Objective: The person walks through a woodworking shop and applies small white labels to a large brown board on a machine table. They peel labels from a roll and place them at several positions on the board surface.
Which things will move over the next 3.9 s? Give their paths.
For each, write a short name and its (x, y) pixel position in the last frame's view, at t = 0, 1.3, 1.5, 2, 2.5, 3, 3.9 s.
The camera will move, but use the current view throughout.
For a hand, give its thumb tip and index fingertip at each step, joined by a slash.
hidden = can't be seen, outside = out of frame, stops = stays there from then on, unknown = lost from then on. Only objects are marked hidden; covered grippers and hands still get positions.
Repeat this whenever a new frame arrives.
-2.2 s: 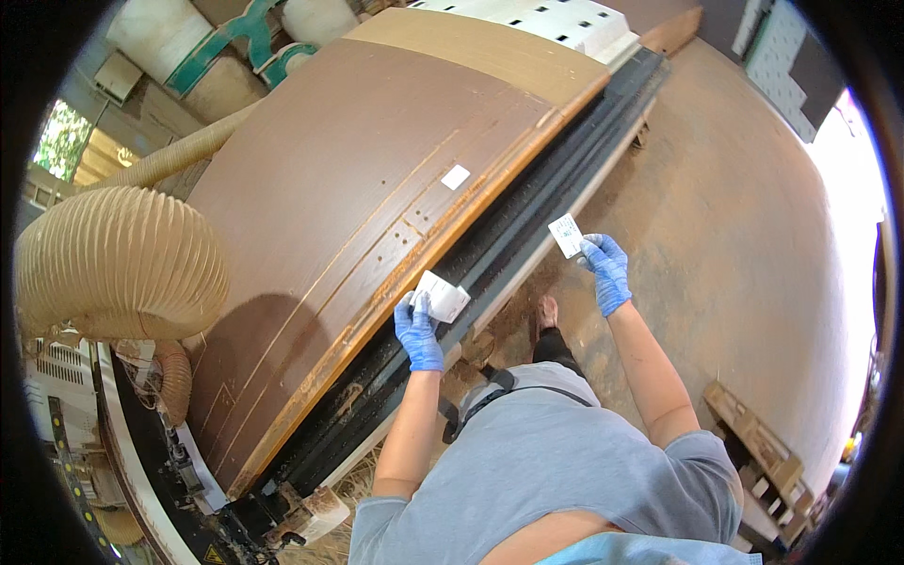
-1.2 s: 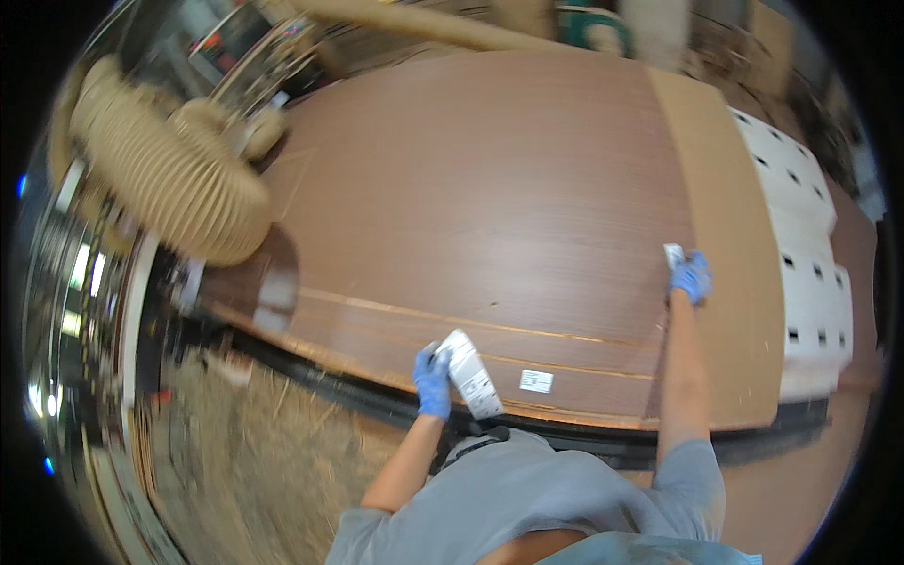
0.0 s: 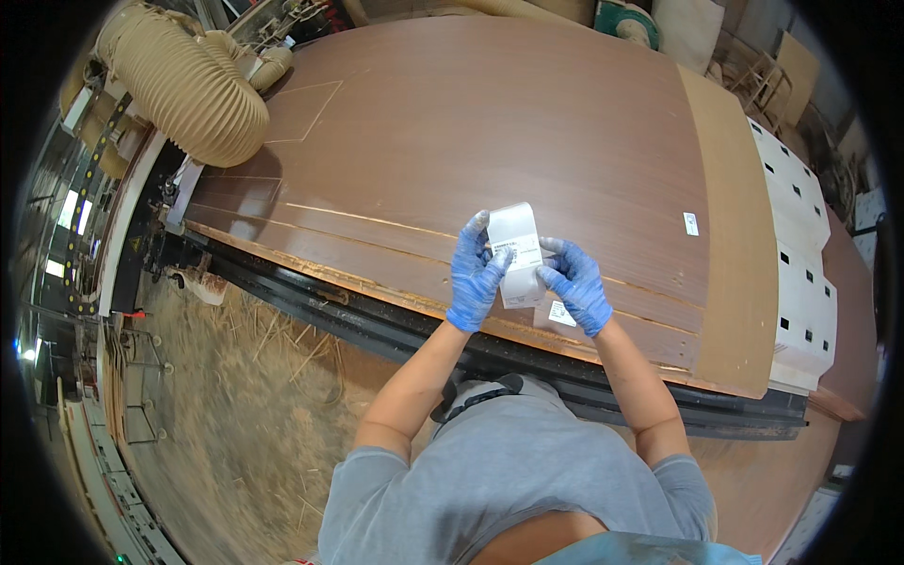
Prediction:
white label backing strip: (517, 254) (437, 317) (448, 285) (450, 268) (375, 341) (389, 397) outside
small white printed label: hidden hidden hidden (495, 203) (548, 114) hidden hidden
left hand: (509, 253)/(486, 216) (434, 292)/(432, 269) (445, 288)/(447, 268) (437, 264)/(433, 251) (359, 350)/(348, 341) (379, 416)/(377, 395) outside
right hand: (542, 271)/(541, 246) (453, 316)/(457, 287) (468, 313)/(466, 292) (515, 198)/(517, 197) (549, 113)/(561, 104) (532, 265)/(533, 254) outside

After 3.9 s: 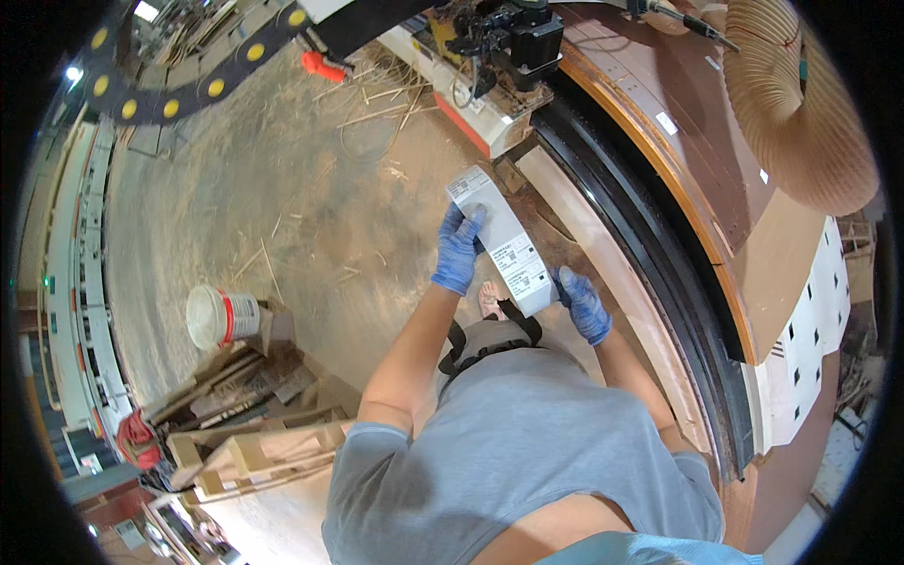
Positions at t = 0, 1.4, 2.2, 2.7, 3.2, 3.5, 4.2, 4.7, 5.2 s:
white label backing strip: (504, 240) (320, 375) (317, 382) (324, 374) (304, 382) (293, 369) (256, 269) (233, 227) (217, 207)
left hand: (480, 213)/(475, 197) (338, 394)/(319, 365) (308, 388)/(299, 367) (318, 381)/(325, 359) (295, 373)/(299, 359) (279, 358)/(282, 347) (252, 267)/(260, 258) (233, 222)/(240, 217) (220, 199)/(228, 196)
right hand: (560, 274)/(538, 277) (355, 399)/(352, 378) (355, 420)/(346, 406) (348, 401)/(342, 390) (319, 389)/(314, 377) (306, 380)/(300, 363) (266, 273)/(258, 259) (238, 233)/(235, 225) (218, 218)/(217, 215)

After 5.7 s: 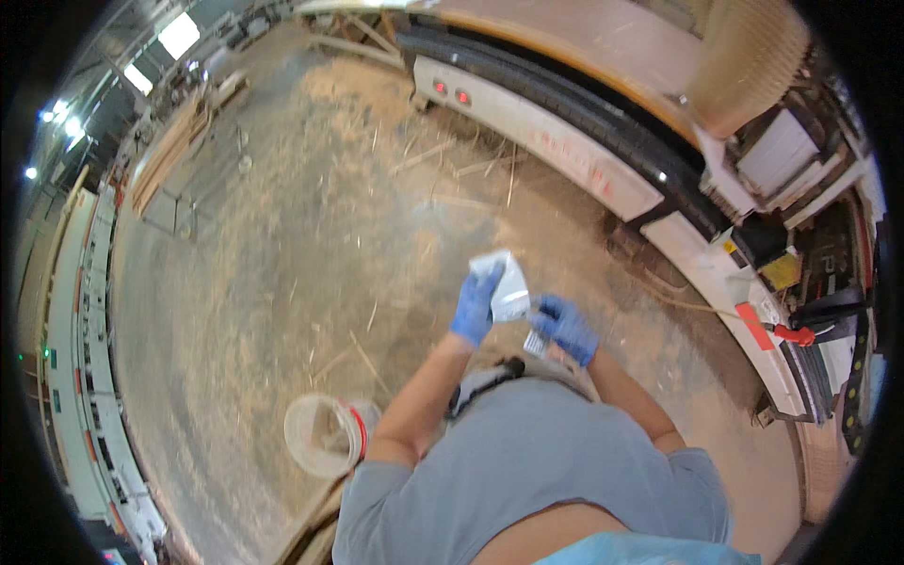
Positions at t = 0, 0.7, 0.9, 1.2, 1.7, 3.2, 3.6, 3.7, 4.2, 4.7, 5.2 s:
white label backing strip: (504, 284) (503, 270) (494, 259) (481, 252) (480, 252) (568, 107) (574, 91) (587, 86) (595, 70) (591, 65) (594, 60)
small white printed label: (537, 342) (523, 295) (516, 281) (505, 261) (505, 263) (586, 106) (611, 86) (631, 83) (684, 69) (676, 59) (717, 77)
small white printed label: hidden hidden hidden hidden hidden hidden (607, 71) (628, 69) (683, 62) (675, 53) (678, 54)
left hand: (497, 268)/(503, 264) (503, 270)/(501, 252) (490, 256)/(490, 251) (472, 244)/(474, 247) (481, 244)/(476, 250) (573, 107)/(571, 108) (587, 85)/(582, 84) (591, 75)/(587, 73) (602, 62)/(595, 59) stops
right hand: (531, 316)/(527, 307) (523, 272)/(518, 270) (517, 259)/(509, 258) (515, 245)/(507, 244) (495, 241)/(496, 235) (585, 100)/(586, 104) (616, 85)/(614, 88) (635, 83)/(634, 86) (688, 73)/(688, 75) (682, 61)/(686, 63) (729, 94)/(737, 100)

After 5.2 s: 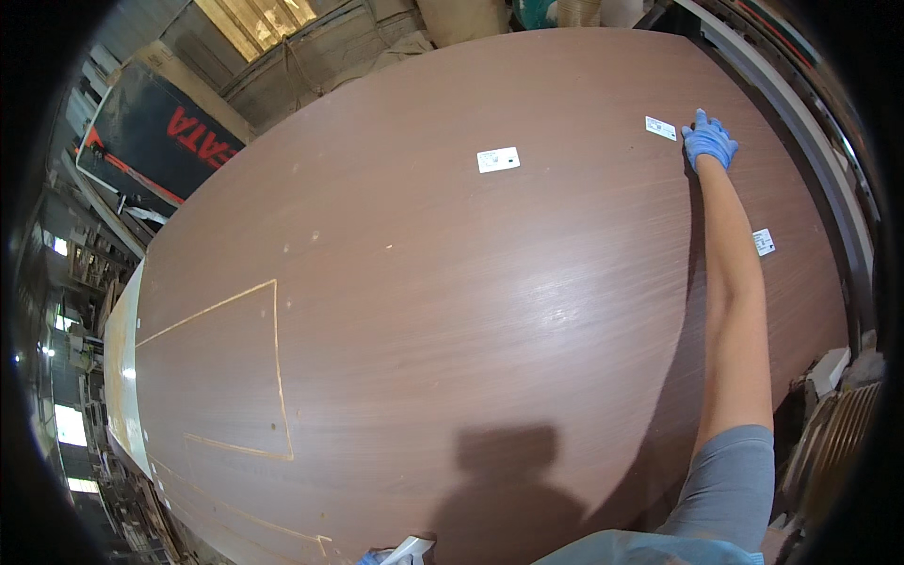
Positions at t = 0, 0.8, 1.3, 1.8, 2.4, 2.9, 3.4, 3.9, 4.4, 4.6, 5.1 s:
white label backing strip: (408, 551) outside outside outside hidden hidden hidden hidden hidden hidden hidden
left hand: (418, 554)/(399, 551) (429, 542)/(416, 537) outside outside unknown
right hand: (672, 125)/(687, 121) (325, 424)/(330, 378) outside outside unknown

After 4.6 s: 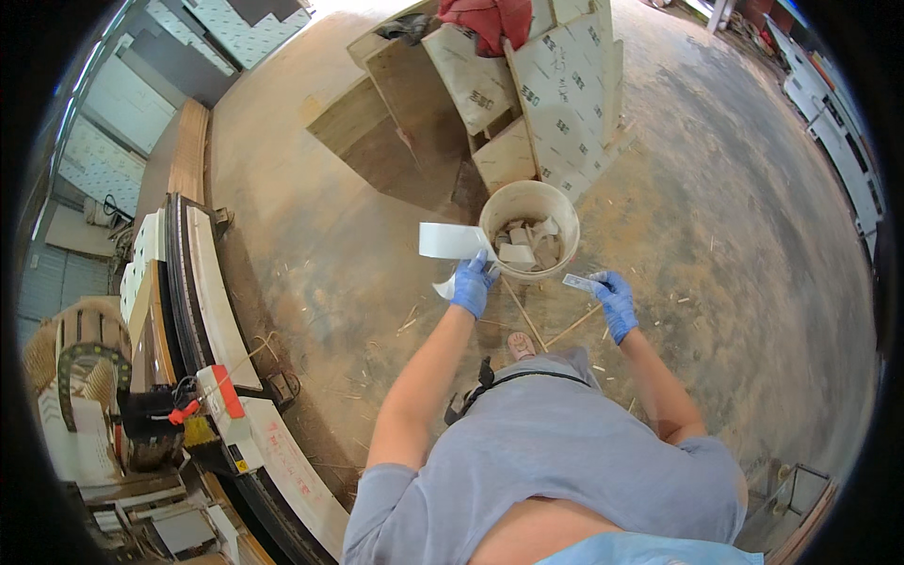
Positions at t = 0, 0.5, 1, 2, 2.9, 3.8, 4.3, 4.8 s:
white label backing strip: (455, 247) (519, 224) hidden hidden hidden hidden hidden hidden
small white printed label: (579, 282) (611, 287) (513, 266) (360, 443) (309, 440) (316, 432) stops
left hand: (483, 253)/(481, 248) (520, 226)/(514, 223) (436, 376)/(428, 381) (478, 457)/(475, 455) (479, 466)/(475, 463) (470, 460)/(472, 457) stops
right hand: (592, 285)/(592, 281) (622, 292)/(622, 289) (517, 258)/(515, 255) (353, 435)/(349, 434) (302, 428)/(299, 425) (310, 424)/(303, 420) stops

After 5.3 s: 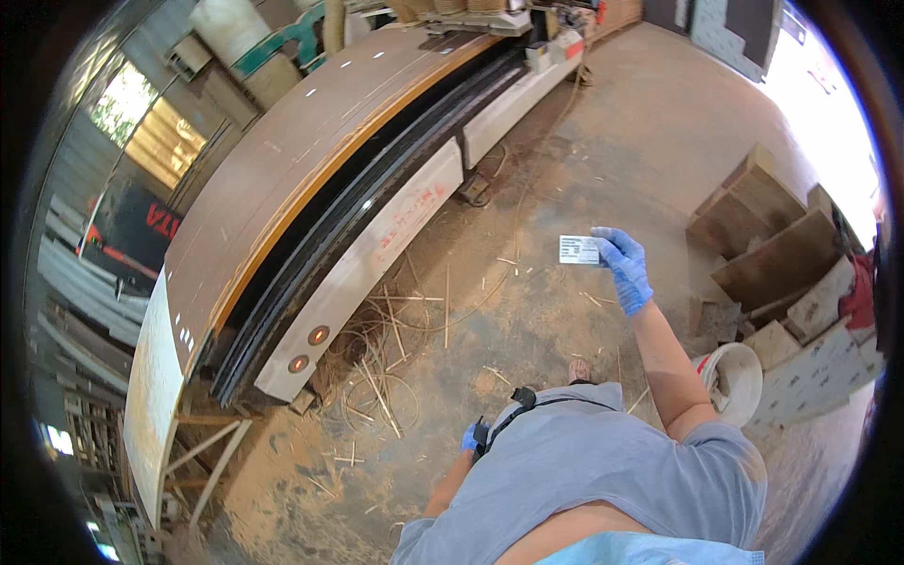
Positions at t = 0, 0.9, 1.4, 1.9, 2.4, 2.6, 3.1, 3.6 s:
small white printed label: (579, 250) (581, 237) (577, 201) (540, 143) (428, 132) (395, 142) (355, 137) (339, 120)
left hand: (483, 422)/(486, 422) (472, 415)/(481, 412) (481, 397)/(489, 400) (489, 336)/(487, 340) (425, 318)/(427, 321) (383, 303)/(385, 305) (410, 319)/(409, 322) (404, 286)/(401, 285)
right hand: (601, 243)/(594, 235) (604, 230)/(596, 222) (597, 193)/(590, 188) (552, 137)/(548, 132) (438, 123)/(437, 121) (403, 132)/(402, 130) (361, 128)/(360, 125) (341, 116)/(340, 115)

